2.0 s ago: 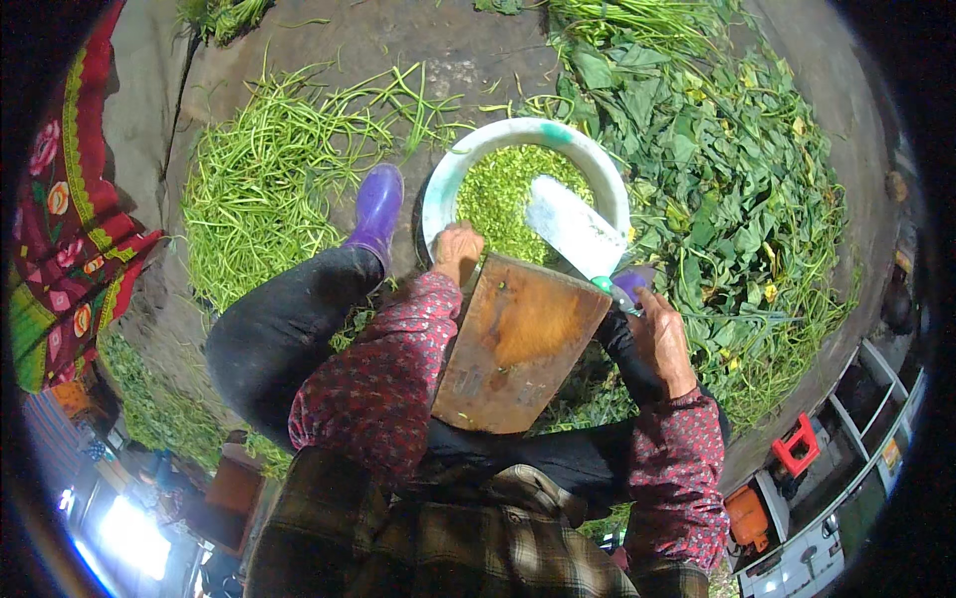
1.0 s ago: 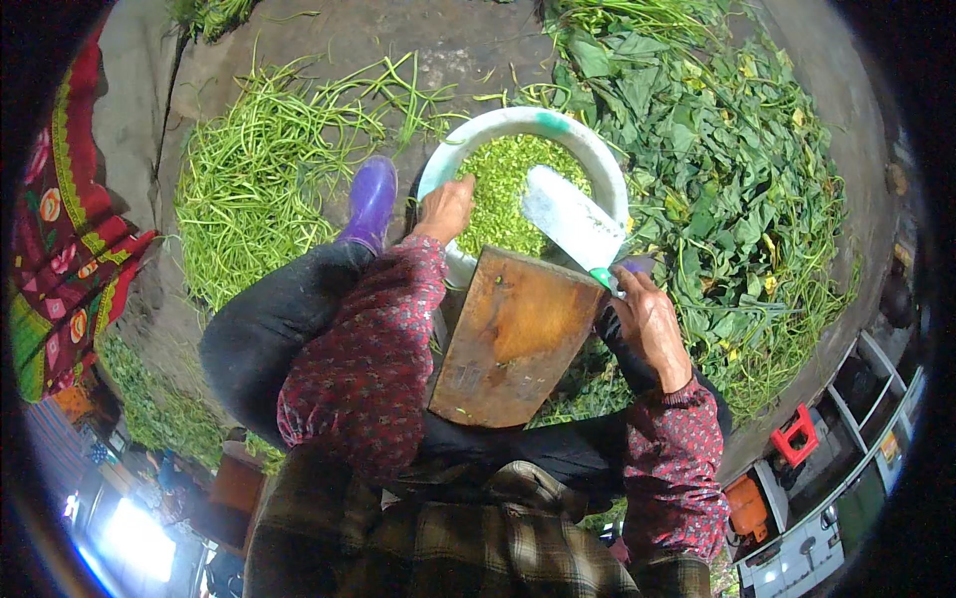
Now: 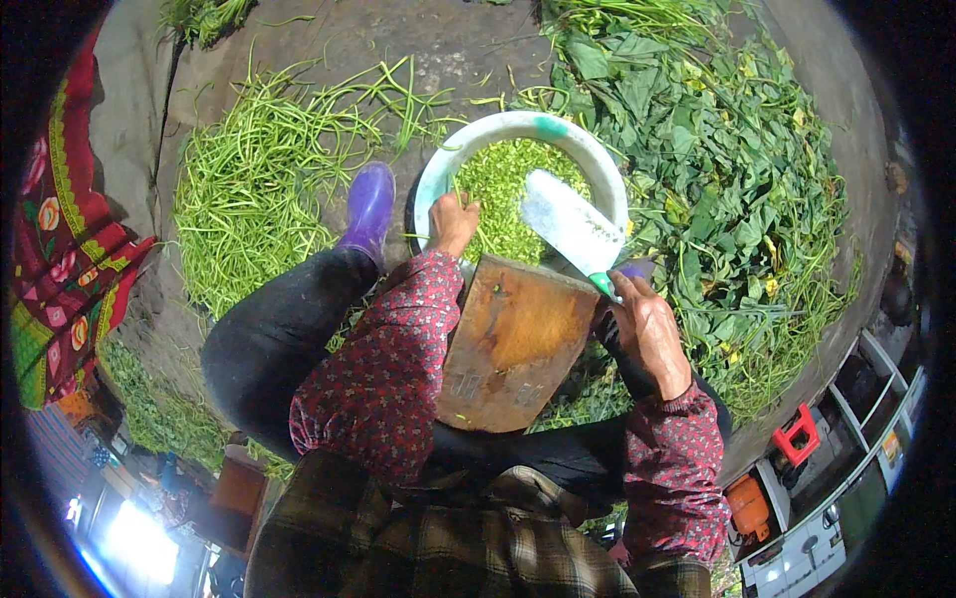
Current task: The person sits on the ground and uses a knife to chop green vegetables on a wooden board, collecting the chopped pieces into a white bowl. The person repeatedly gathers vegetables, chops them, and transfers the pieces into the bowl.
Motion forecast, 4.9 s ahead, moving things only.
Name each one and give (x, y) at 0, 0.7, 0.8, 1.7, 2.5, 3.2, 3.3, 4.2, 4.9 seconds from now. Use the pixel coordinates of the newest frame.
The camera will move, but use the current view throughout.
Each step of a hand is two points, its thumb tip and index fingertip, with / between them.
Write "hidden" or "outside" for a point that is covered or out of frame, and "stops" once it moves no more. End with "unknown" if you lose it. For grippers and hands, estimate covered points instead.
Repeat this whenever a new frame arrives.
cleaver with green handle: (577, 230) (573, 230) (573, 226) (570, 221) (569, 224) (570, 219) (569, 218) (581, 204) (576, 218)
bunch of green stems: hidden (372, 101) (372, 101) (364, 102) (193, 320) (259, 272) (241, 287) (110, 374) (102, 372)
left hand: (474, 200)/(462, 200) (416, 109)/(385, 118) (424, 109)/(373, 102) (377, 121)/(355, 92) (198, 315)/(211, 326) (284, 287)/(276, 276) (272, 295)/(263, 284) (109, 366)/(105, 351) (87, 342)/(105, 347)
right hand: (627, 309)/(616, 277) (622, 307)/(612, 280) (623, 308)/(611, 280) (623, 307)/(610, 277) (617, 282)/(612, 260) (631, 286)/(634, 272) (629, 284)/(632, 273) (646, 290)/(649, 271) (549, 366)/(552, 334)

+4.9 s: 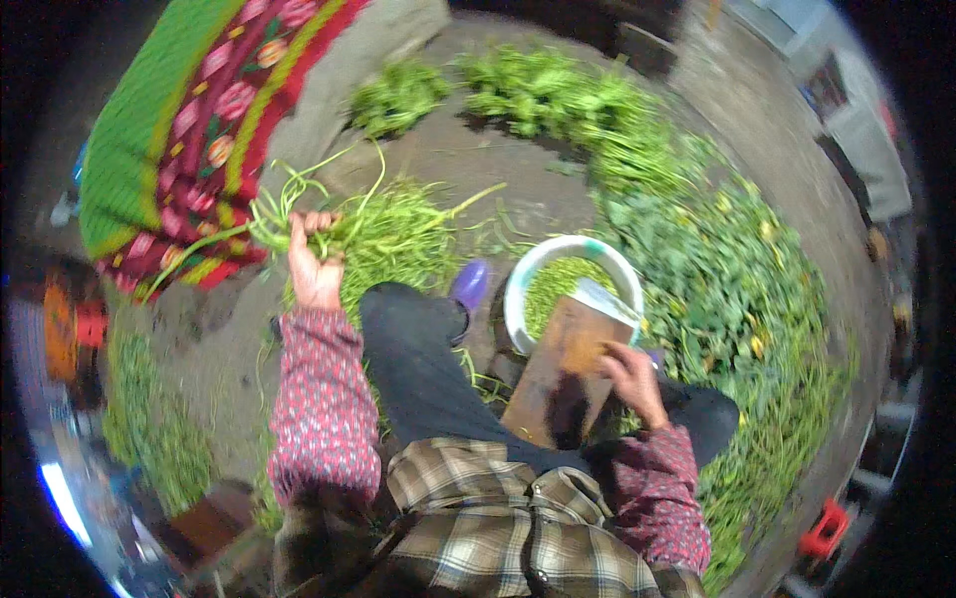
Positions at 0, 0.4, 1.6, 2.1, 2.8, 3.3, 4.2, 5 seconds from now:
bunch of green stems: (311, 224) (539, 308) (572, 346) (580, 326) (584, 345) (565, 344) (562, 326) (570, 343)
small clump of leafy green stems: hidden hidden hidden hidden (625, 371) (717, 369) hidden hidden
left hand: (292, 211)/(305, 225) (523, 276)/(535, 282) (577, 367)/(571, 374) (560, 341)/(566, 335) (583, 361)/(569, 368) (576, 358)/(562, 367) (575, 325)/(584, 321) (586, 352)/(586, 353)
right hand: (603, 362)/(603, 345) (631, 320)/(608, 305) (681, 328)/(667, 332) (604, 327)/(617, 307) (622, 330)/(610, 331) (748, 342)/(730, 341) (559, 340)/(573, 322) (614, 326)/(601, 318)

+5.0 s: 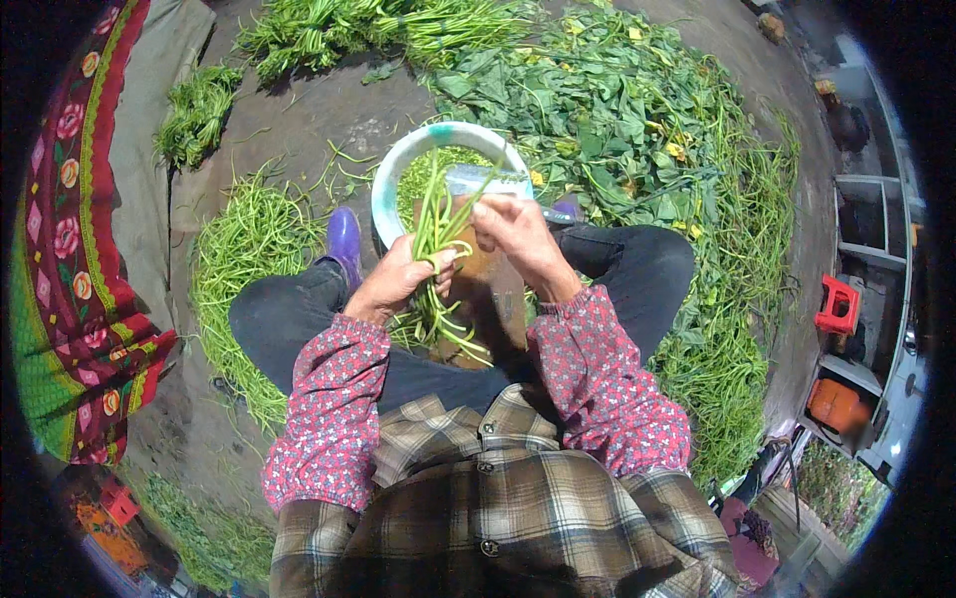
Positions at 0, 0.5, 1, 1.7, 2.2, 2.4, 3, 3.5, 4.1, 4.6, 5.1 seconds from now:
bunch of green stems: (433, 254) (437, 253) (407, 244) (426, 256) (439, 260) (450, 260) (434, 250) (462, 278) (463, 279) (462, 284) (443, 263)
green stem with leaf: (478, 200) (565, 154) (562, 228) hidden hidden hidden hidden hidden hidden hidden hidden
green stem with leaf: hidden hidden hidden hidden hidden hidden hidden hidden (518, 250) (600, 160) hidden
left hand: (454, 255)/(459, 255) (460, 258)/(452, 267) (412, 219)/(418, 221) (427, 229)/(444, 220) (454, 264)/(471, 244) (459, 277)/(473, 254) (451, 245)/(466, 235) (468, 307)/(481, 296) (467, 306)/(481, 288) (460, 307)/(479, 291) (455, 247)/(466, 241)
right hand: (473, 210)/(457, 208) (626, 108)/(605, 117) (597, 143)/(589, 162) (452, 262)/(457, 238) (478, 213)/(471, 239) (481, 210)/(471, 226) (516, 234)/(518, 233) (479, 213)/(466, 221) (512, 238)/(514, 255) (642, 123)/(626, 127) (459, 241)/(464, 252)

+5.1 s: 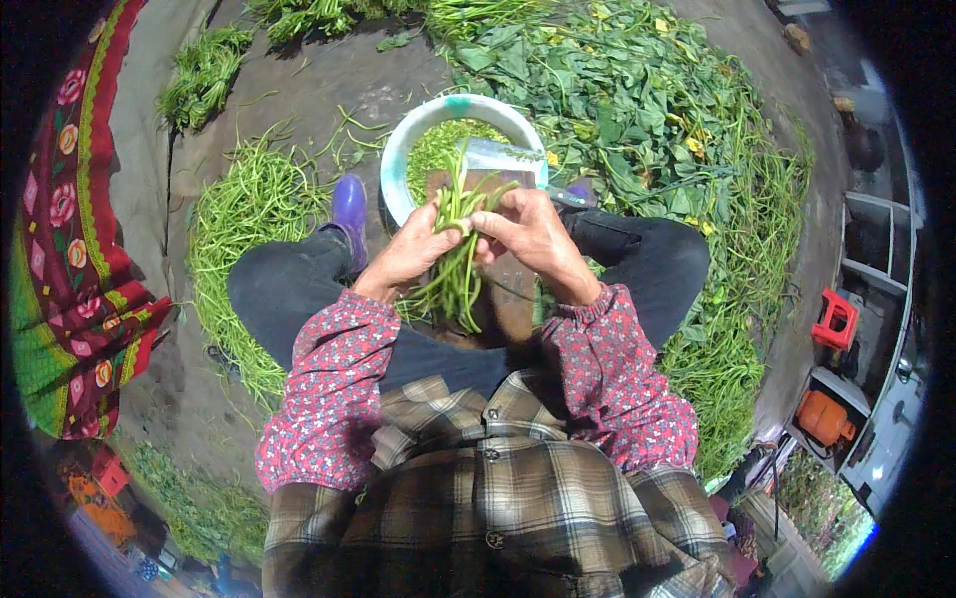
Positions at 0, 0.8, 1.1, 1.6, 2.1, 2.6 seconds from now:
long thin green stem: hidden hidden (469, 205) (529, 145) (599, 27) hidden
left hand: (471, 223)/(481, 218) (483, 252)/(484, 247) (489, 262)/(486, 264) (486, 250)/(489, 246) (482, 252)/(486, 243) (436, 193)/(455, 190)
right hand: (475, 218)/(478, 229) (490, 139)/(470, 127) (479, 198)/(474, 192) (578, 94)/(576, 102) (695, 44)/(682, 43) (497, 306)/(490, 296)

